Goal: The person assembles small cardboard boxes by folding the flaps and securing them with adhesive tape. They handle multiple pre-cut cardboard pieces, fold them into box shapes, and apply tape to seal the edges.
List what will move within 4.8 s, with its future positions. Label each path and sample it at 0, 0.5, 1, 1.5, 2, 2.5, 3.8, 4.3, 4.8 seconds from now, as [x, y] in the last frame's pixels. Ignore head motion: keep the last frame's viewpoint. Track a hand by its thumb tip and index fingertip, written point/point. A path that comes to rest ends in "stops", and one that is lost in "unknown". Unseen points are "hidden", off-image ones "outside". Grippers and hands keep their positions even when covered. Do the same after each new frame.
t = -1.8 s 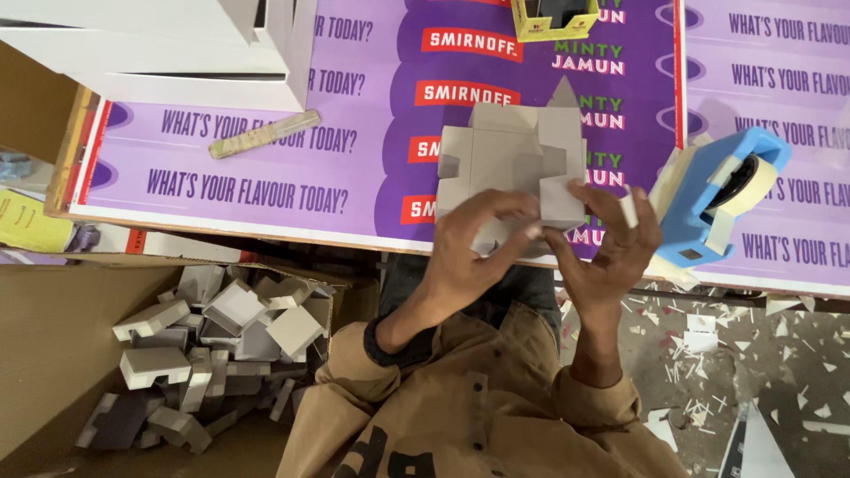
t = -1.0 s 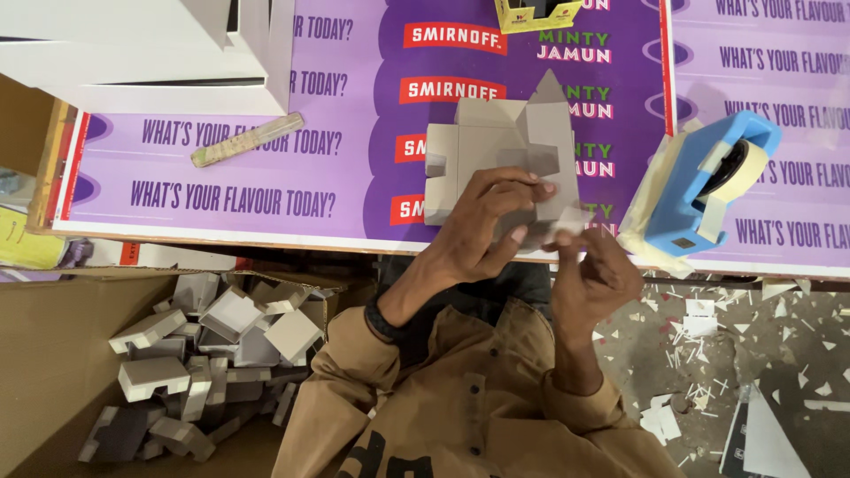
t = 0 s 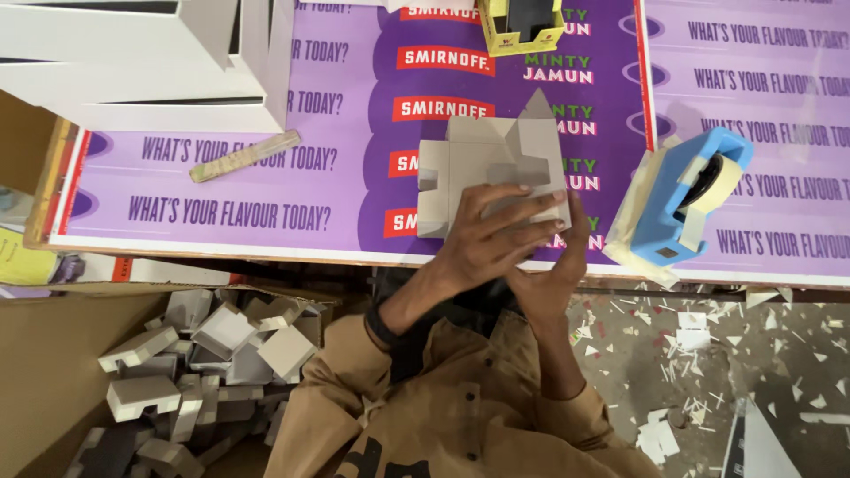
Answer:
small grey cardboard box: [531, 173] [554, 247] [524, 221] [482, 184] [518, 159] [509, 149] stops
piece of masking tape: hidden hidden hidden hidden hidden hidden hidden [723, 291] [808, 212]
left hand: [549, 248]/[559, 222] [516, 279]/[523, 212] [506, 257]/[505, 209] [493, 208]/[451, 160] [528, 220]/[526, 170] [525, 201]/[519, 185] [525, 203]/[516, 191] [523, 204]/[513, 192] [523, 197]/[512, 188]
right hand: [512, 250]/[571, 209] [595, 260]/[609, 225] [575, 227]/[574, 196] [536, 231]/[569, 190] [565, 204]/[541, 198] [535, 198]/[533, 187] [710, 228]/[707, 220] [707, 261]/[718, 262] [704, 231]/[802, 221]

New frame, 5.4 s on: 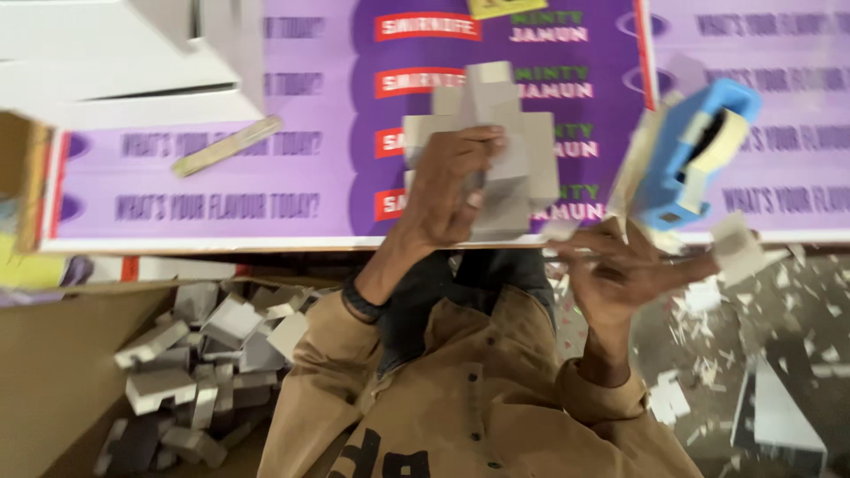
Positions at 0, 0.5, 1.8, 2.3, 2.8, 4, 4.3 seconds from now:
small grey cardboard box: [491, 129] [461, 121] [466, 158] [463, 138] [461, 135] [465, 135] [498, 152]
piece of masking tape: [737, 248] [607, 105] [538, 180] [539, 183] [522, 209] hidden hidden
piece of masking tape: [558, 234] [517, 159] hidden hidden hidden hidden hidden
left hand: [485, 189]/[497, 156] [495, 198]/[512, 160] [481, 218]/[477, 199] [494, 200]/[487, 187] [494, 204]/[491, 180] [499, 216]/[467, 165] [429, 200]/[418, 163]
right hand: [569, 243]/[718, 245] [513, 171]/[601, 111] [501, 214]/[555, 158] [500, 204]/[549, 158] [519, 200]/[561, 166] [493, 201]/[528, 149] [578, 163]/[603, 137]

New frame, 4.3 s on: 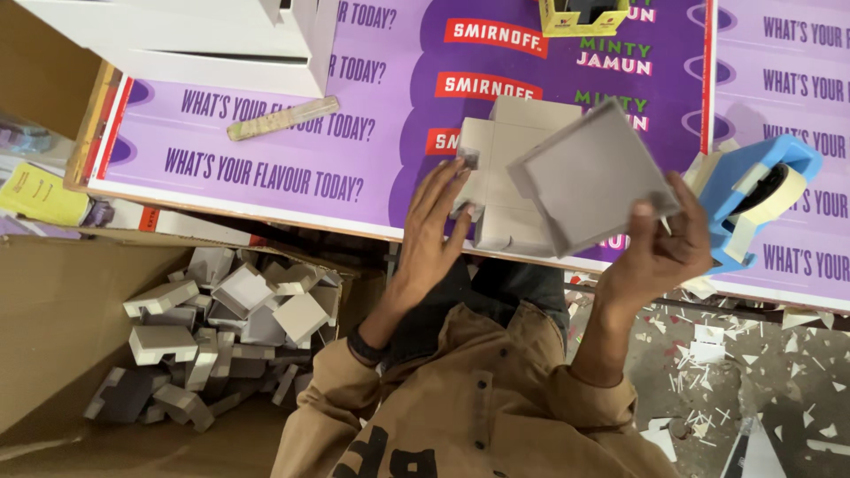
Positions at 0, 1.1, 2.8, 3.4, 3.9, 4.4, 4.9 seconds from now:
small grey cardboard box: [592, 177] [156, 377] stops
small grey cardboard box blank: [502, 179] [563, 184] [514, 189] [525, 199] [533, 204] [544, 202] [546, 171]
left hand: [474, 209]/[472, 171] [513, 224]/[460, 158] [496, 172]/[514, 125] [509, 178]/[519, 145] [532, 175]/[528, 135] [563, 233]/[572, 181] [575, 232]/[600, 199]
right hand: [636, 198]/[665, 176] [592, 222]/[641, 194] outside [823, 309]/[814, 304] [767, 313]/[768, 311] [579, 299]/[588, 261] [561, 213]/[556, 203]

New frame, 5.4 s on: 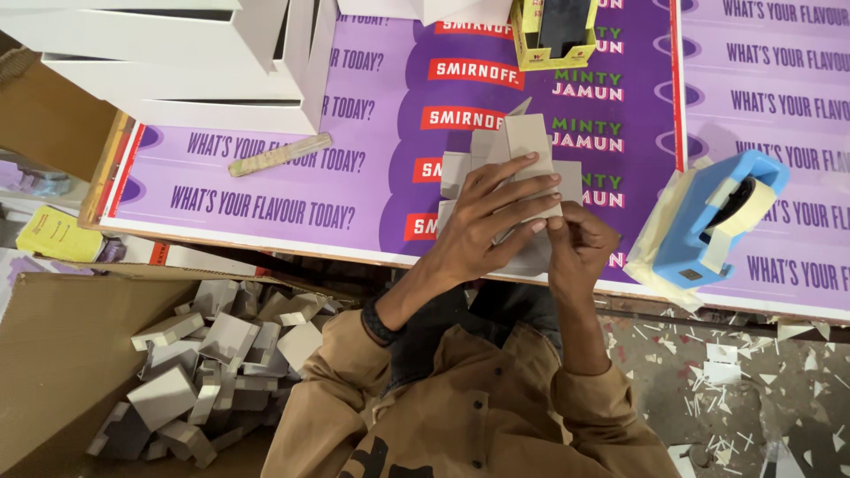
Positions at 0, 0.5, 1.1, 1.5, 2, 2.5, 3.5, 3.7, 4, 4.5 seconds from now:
piece of masking tape: hidden hidden hidden hidden hidden hidden hidden [726, 253] [738, 311] [797, 247]
left hand: [541, 222]/[554, 201] [540, 225]/[537, 210] [533, 230]/[536, 209] [534, 225]/[534, 207] [532, 226]/[528, 209] [533, 228]/[529, 208] [528, 224]/[526, 215] [526, 221]/[525, 213] stops
right hand: [551, 215]/[554, 208] [549, 218]/[562, 214] [550, 224]/[563, 216] [551, 222]/[567, 214] [542, 223]/[560, 210] [539, 224]/[553, 211] [734, 259]/[730, 257] [731, 254]/[729, 261] [699, 308]/[709, 312] [723, 250]/[795, 247]

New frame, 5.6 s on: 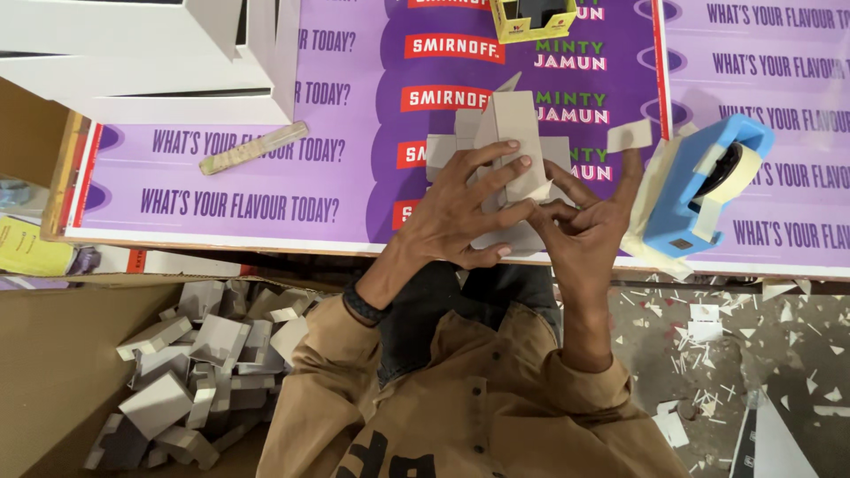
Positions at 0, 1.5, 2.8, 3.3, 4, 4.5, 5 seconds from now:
small grey cardboard box blank: [511, 149] [495, 152] [511, 151] [517, 151] [541, 170] [516, 275] [501, 178]
piece of masking tape: [630, 135] [598, 181] [539, 212] [540, 204] hidden hidden hidden
left hand: [513, 246]/[527, 209] [448, 207]/[452, 177] [513, 206]/[517, 184] [524, 223]/[533, 183] [524, 236]/[507, 179] [495, 312]/[513, 226] [527, 215]/[513, 172]
right hand: [528, 206]/[630, 142] [506, 224]/[588, 184] [539, 214]/[551, 194] [536, 198]/[572, 156] [523, 239]/[587, 179] [558, 281]/[553, 232] [510, 227]/[508, 194]

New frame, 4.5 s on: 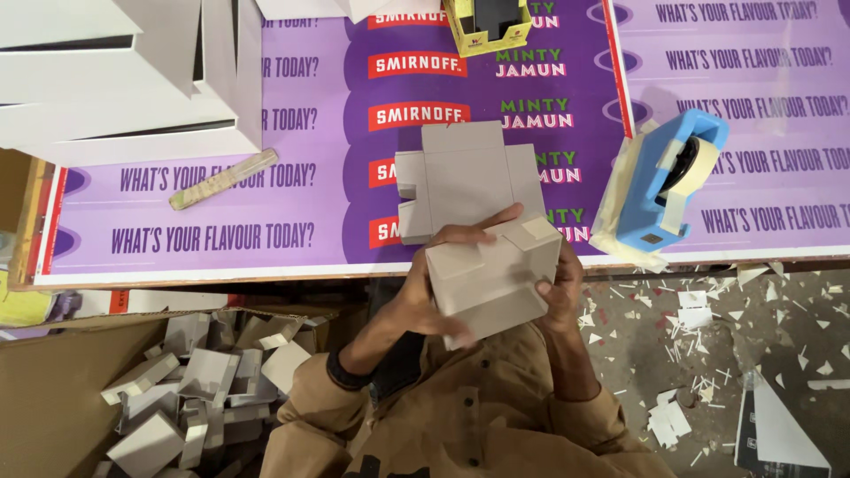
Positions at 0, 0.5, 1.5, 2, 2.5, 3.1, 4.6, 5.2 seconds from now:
small grey cardboard box blank: [494, 279] [470, 185] [477, 163] [470, 161] [475, 155] [472, 152] [465, 152] [463, 152]
piece of masking tape: hidden hidden hidden hidden hidden hidden [666, 217] [737, 180]
left hand: [473, 316]/[484, 231] [499, 220]/[480, 179] [493, 212]/[494, 194] [490, 212]/[488, 192] [486, 207]/[489, 190] [482, 203]/[486, 188] [476, 201]/[479, 190] [475, 201]/[477, 190]
right hand: [537, 281]/[530, 234] [482, 232]/[479, 201] [514, 211]/[514, 201] [551, 241]/[559, 221] [737, 249]/[739, 242] [721, 209]/[703, 216] [665, 226]/[678, 221] [667, 206]/[737, 179]

